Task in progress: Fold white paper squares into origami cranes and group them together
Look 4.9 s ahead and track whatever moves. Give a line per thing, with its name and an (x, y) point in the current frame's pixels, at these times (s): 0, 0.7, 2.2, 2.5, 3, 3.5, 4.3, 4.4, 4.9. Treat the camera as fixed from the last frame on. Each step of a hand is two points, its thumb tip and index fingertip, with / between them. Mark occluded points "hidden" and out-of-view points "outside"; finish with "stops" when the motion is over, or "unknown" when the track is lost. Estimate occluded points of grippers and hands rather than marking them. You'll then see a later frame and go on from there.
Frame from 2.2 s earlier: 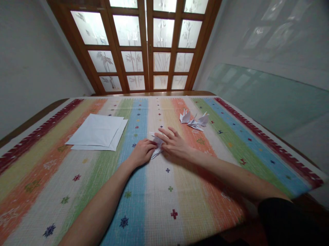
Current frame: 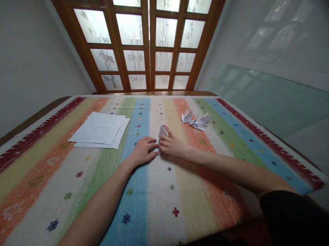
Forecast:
partly folded white paper crane: (162, 139) (163, 141) (163, 164) (162, 164) (160, 158) (160, 152) stops
left hand: (158, 152)/(159, 148) (157, 153)/(162, 145) (159, 135)/(157, 137) (157, 133)/(157, 138) (157, 135)/(156, 137) (156, 147)/(160, 142) (156, 153)/(154, 153) (158, 157)/(153, 152) (162, 168)/(155, 147)
right hand: (159, 146)/(161, 147) (165, 140)/(164, 130) (159, 147)/(164, 153) (158, 149)/(164, 154) (161, 144)/(167, 150) (165, 143)/(162, 144) (162, 154)/(157, 153) (163, 156)/(157, 154) (169, 170)/(162, 160)

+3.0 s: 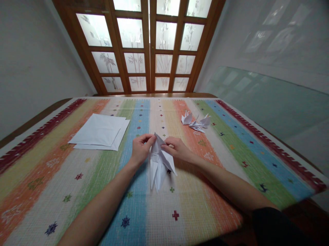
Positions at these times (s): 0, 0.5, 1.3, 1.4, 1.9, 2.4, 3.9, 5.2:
partly folded white paper crane: (159, 160) (160, 154) (159, 157) (159, 156) (160, 155) (159, 155) (156, 147) (158, 156)
left hand: (156, 137)/(156, 139) (156, 149)/(160, 144) (155, 155)/(154, 154) (158, 159)/(153, 154) (162, 170)/(155, 149) (165, 170)/(157, 147) (153, 155)/(152, 150) (153, 154)/(155, 153)
right hand: (161, 146)/(167, 152) (165, 145)/(162, 145) (162, 156)/(157, 155) (163, 157)/(157, 156) (169, 172)/(162, 162) (165, 151)/(164, 144) (164, 151)/(163, 153) (164, 153)/(164, 155)

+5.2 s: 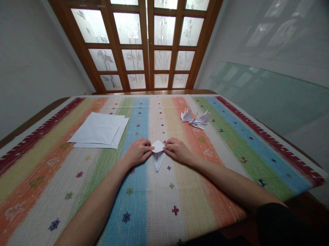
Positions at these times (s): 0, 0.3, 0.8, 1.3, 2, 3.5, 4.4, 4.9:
partly folded white paper crane: (158, 153) (157, 153) (157, 152) (158, 151) (157, 151) (162, 147) stops
left hand: (152, 151)/(154, 151) (152, 148)/(150, 150) (153, 146)/(149, 148) (153, 150)/(158, 150) (154, 148)/(151, 146) (157, 147)/(156, 144) (155, 146)/(155, 148) (157, 152)/(156, 149)
right hand: (163, 150)/(164, 152) (163, 148)/(166, 151) (162, 145)/(165, 147) (165, 146)/(167, 145) (164, 146)/(163, 144) (168, 147)/(166, 141) (168, 149)/(167, 151) (168, 152)/(166, 153)

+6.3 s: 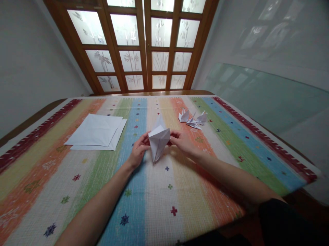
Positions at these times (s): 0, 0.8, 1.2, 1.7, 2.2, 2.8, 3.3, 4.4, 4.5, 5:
partly folded white paper crane: (159, 139) (161, 145) (164, 145) (161, 145) (162, 146) (160, 141) (162, 137) (157, 138) (156, 138) (152, 147)
left hand: (151, 143)/(153, 132) (157, 146)/(154, 138) (160, 154)/(161, 152) (159, 156)/(159, 150) (155, 148)/(156, 150) (162, 154)/(156, 136) (154, 140)/(154, 140) (155, 139)/(150, 134) (155, 139)/(151, 137) (151, 134)/(150, 130)
right hand: (165, 138)/(164, 139) (164, 143)/(167, 133) (173, 143)/(173, 132) (166, 147)/(163, 148) (170, 148)/(163, 143) (166, 140)/(164, 141) (176, 132)/(165, 126) (166, 139)/(168, 132) (166, 139)/(167, 131) (164, 143)/(162, 137)

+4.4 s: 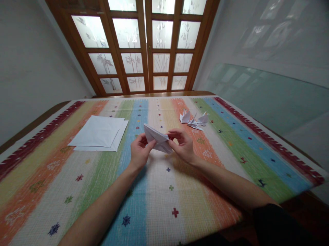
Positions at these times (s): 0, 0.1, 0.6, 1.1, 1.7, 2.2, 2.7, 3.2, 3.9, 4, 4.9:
partly folded white paper crane: (158, 139) (157, 139) (153, 148) (154, 153) (160, 142) (161, 138) (163, 141) (160, 137) (158, 140) (161, 146) (161, 146)
left hand: (157, 140)/(152, 136) (157, 140)/(152, 138) (152, 135)/(151, 131) (146, 135)/(156, 135) (156, 140)/(149, 131) (154, 143)/(158, 141) (157, 140)/(155, 136) (160, 142)/(153, 131) (158, 149)/(158, 141) (160, 152)/(160, 146) (159, 151)/(159, 152)
right hand: (167, 140)/(169, 133) (167, 140)/(168, 132) (165, 144)/(164, 138) (164, 150)/(161, 153) (168, 142)/(163, 144) (167, 142)/(164, 141) (167, 141)/(166, 142) (167, 144)/(163, 146) (170, 142)/(162, 140) (171, 144)/(163, 144) (166, 142)/(164, 144)

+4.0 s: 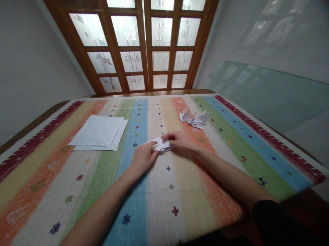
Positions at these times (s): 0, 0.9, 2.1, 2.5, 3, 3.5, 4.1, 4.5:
partly folded white paper crane: (161, 145) (161, 145) (157, 145) (156, 145) (155, 146) (154, 146) (155, 145) (158, 145)
left hand: (160, 151)/(160, 145) (159, 150)/(159, 150) (154, 149)/(152, 151) (152, 150)/(150, 153) (149, 150)/(147, 153) (140, 154)/(136, 156) (169, 172)/(160, 149) (172, 170)/(162, 148)
right hand: (171, 143)/(163, 143) (166, 141)/(164, 143) (161, 146)/(163, 148) (160, 149)/(162, 150) (160, 146)/(163, 148) (159, 147)/(164, 148) (160, 146)/(164, 148) (169, 145)/(168, 143)

